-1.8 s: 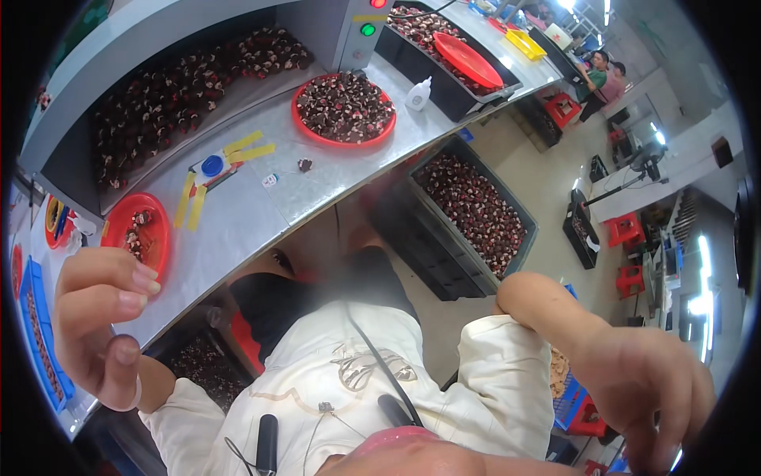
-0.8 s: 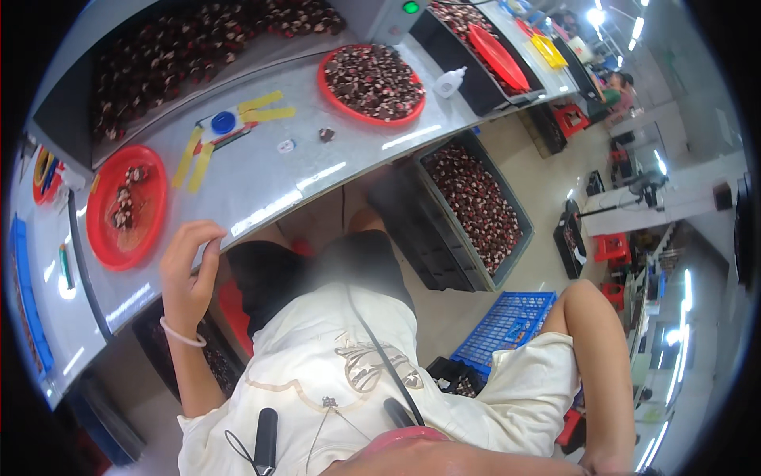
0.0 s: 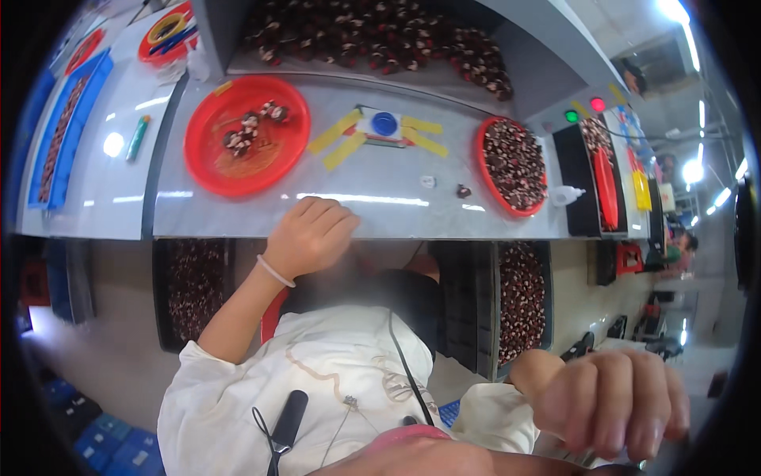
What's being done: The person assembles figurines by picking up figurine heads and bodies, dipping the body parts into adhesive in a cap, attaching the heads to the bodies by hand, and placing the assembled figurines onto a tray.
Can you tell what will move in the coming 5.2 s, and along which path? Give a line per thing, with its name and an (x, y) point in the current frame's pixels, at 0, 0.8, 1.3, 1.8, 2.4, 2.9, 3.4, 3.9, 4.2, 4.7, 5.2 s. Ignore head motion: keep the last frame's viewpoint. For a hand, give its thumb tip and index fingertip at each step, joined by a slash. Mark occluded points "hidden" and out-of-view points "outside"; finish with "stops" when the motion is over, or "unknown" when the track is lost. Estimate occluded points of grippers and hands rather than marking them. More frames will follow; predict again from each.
left hand: (342, 230)/(351, 220) (347, 230)/(357, 220) (352, 229)/(361, 219) (349, 223)/(351, 214) (351, 220)/(349, 217) (347, 217)/(346, 212) (352, 215)/(349, 214) (350, 215)/(346, 215) (345, 229)/(343, 218) (372, 396)/(414, 379) (329, 415)/(393, 414)

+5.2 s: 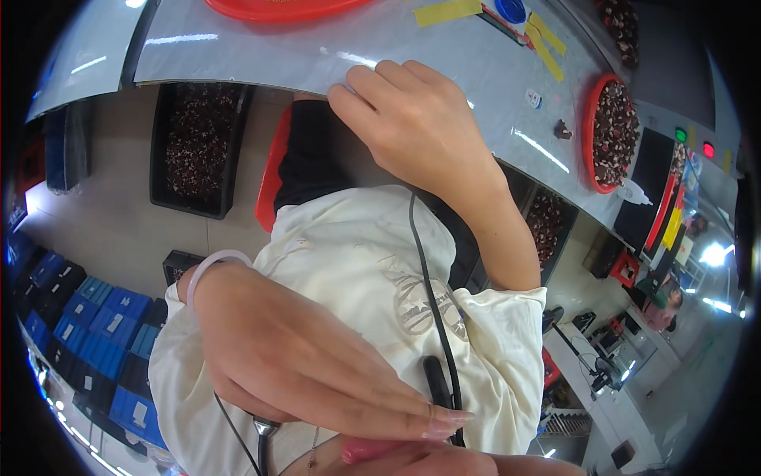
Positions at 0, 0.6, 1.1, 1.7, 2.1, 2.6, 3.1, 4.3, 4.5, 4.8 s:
left hand: (339, 417)/(423, 428) (313, 158)/(391, 151) (341, 154)/(408, 162) (516, 421)/(520, 418) (500, 387)/(520, 372) (476, 193)/(489, 203) (475, 171)/(484, 195) (461, 129)/(453, 187) (469, 135)/(462, 194) (408, 378)/(436, 381)
right hand: (363, 117)/(362, 109) (360, 116)/(358, 104) (352, 110)/(346, 94) (356, 97)/(354, 92) (359, 97)/(348, 87) (362, 106)/(334, 78) (357, 105)/(332, 78) (364, 188)/(349, 93) (355, 161)/(350, 88) (359, 100)/(335, 78)

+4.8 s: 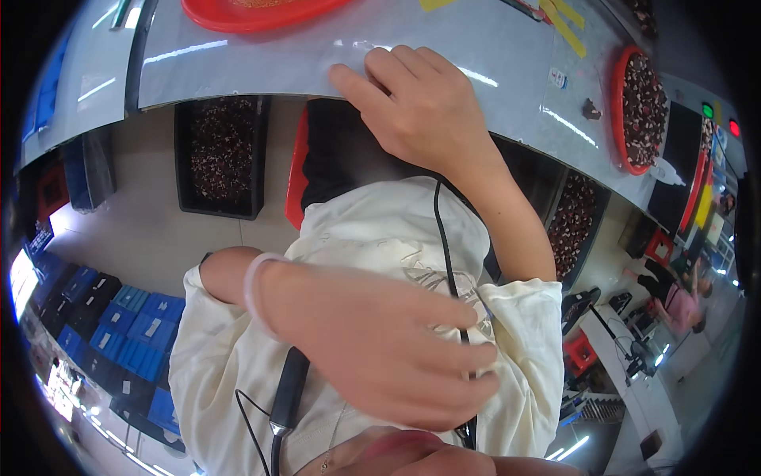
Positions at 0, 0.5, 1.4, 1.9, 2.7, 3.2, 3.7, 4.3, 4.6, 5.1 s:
left hand: (436, 384)/(465, 386) (439, 340)/(453, 334) (461, 367)/(471, 343) (440, 203)/(452, 198) (414, 191)/(420, 199) (392, 189)/(401, 182) (378, 176)/(388, 162) (359, 172)/(380, 176) (384, 223)/(440, 201) (362, 137)/(405, 131)
right hand: (375, 94)/(345, 74) (367, 70)/(350, 50) (350, 75)/(331, 57) (364, 86)/(342, 64) outside/(414, 432) (426, 458)/(398, 424) (373, 205)/(391, 200) (395, 228)/(426, 165) (518, 283)/(481, 131) (401, 164)/(432, 155)

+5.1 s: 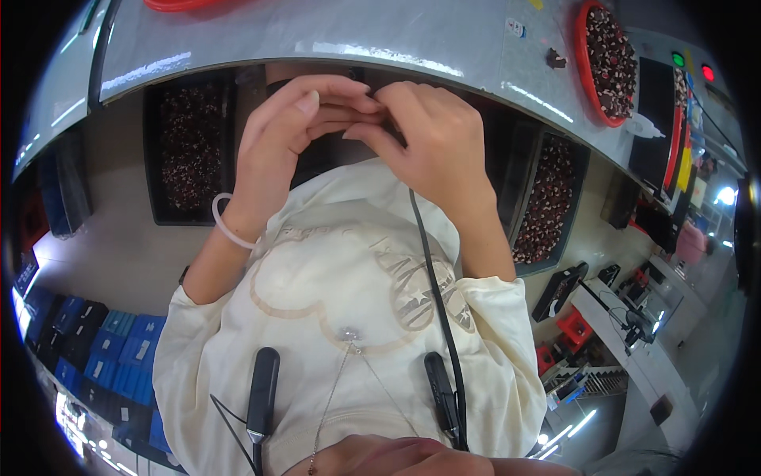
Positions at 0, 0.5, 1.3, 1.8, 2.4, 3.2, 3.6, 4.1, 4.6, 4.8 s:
left hand: (310, 94)/(358, 89) (303, 102)/(327, 101) (286, 164)/(287, 172) (281, 146)/(282, 144) (271, 155)/(265, 149) outside (128, 340)/(174, 324) (328, 28)/outside (315, 41)/(337, 19) (320, 32)/(342, 12)
right hand: (358, 128)/(390, 113) (364, 126)/(375, 119) (415, 161)/(423, 153) (446, 225)/(458, 222) (460, 154)/(460, 149) (458, 143)/(461, 129) (400, 114)/(399, 106) (365, 44)/(364, 34) (377, 30)/(379, 17) (409, 64)/(417, 50)

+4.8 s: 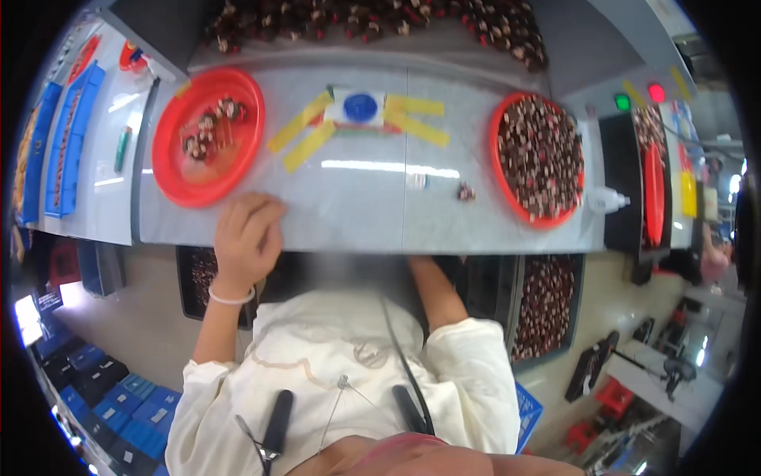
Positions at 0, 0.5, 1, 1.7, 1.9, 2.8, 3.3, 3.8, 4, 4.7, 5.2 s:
small brown and red figurine body: (465, 192) (465, 192) (465, 192) (465, 192) (465, 192) (465, 192) (465, 192) (466, 194) (467, 195) (468, 198) (448, 173)
figurine head with dark hair: hidden hidden hidden hidden hidden hidden hidden hidden hidden (366, 144) (335, 208)
left hand: (269, 222)/(276, 208) (280, 226)/(287, 217) (285, 246)/(296, 242) (286, 221)/(296, 219) (277, 215)/(291, 212) (236, 194)/(245, 184) (247, 218)/(264, 208) (444, 36)/(457, 27) (496, 45)/(491, 36) (372, 161)/(388, 129) (334, 223)/(341, 190)
right hand: (386, 196)/(392, 180) (390, 287)/(400, 258) (447, 271)/(450, 265) (426, 288)/(423, 279) (425, 290)/(421, 280) (452, 267)/(449, 260) (476, 303)/(473, 291) (445, 204)/(449, 187) (447, 207)/(454, 191) (463, 212)/(472, 192) (449, 190)/(456, 158)

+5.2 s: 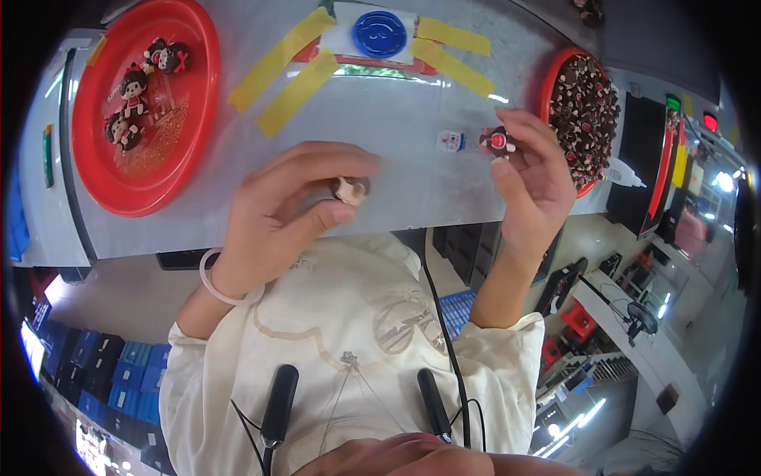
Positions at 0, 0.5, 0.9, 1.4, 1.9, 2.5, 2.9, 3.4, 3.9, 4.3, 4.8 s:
small brown and red figurine body: (498, 143) (415, 28) (401, 29) (397, 41) (401, 37) (391, 32) (406, 30) (395, 26) (389, 27) (379, 40) (380, 41)
figurine head with dark hair: (351, 190) (374, 232) (378, 238) (382, 235) (385, 237) (385, 235) (386, 234) (389, 235) (387, 234) (386, 233) hidden
left hand: (352, 214)/(357, 161) (373, 256)/(395, 213) (375, 260)/(397, 221) (381, 257)/(402, 221) (379, 254)/(400, 219) unknown
right hand: (493, 160)/(509, 123) (435, 52)/(422, 4) (418, 39)/(397, 14) (417, 54)/(397, 24) (420, 49)/(399, 20) (409, 44)/(388, 14) (423, 40)/(405, 12) (409, 40)/(387, 10) (411, 38)/(389, 10) (403, 52)/(380, 22) (400, 52)/(376, 23)

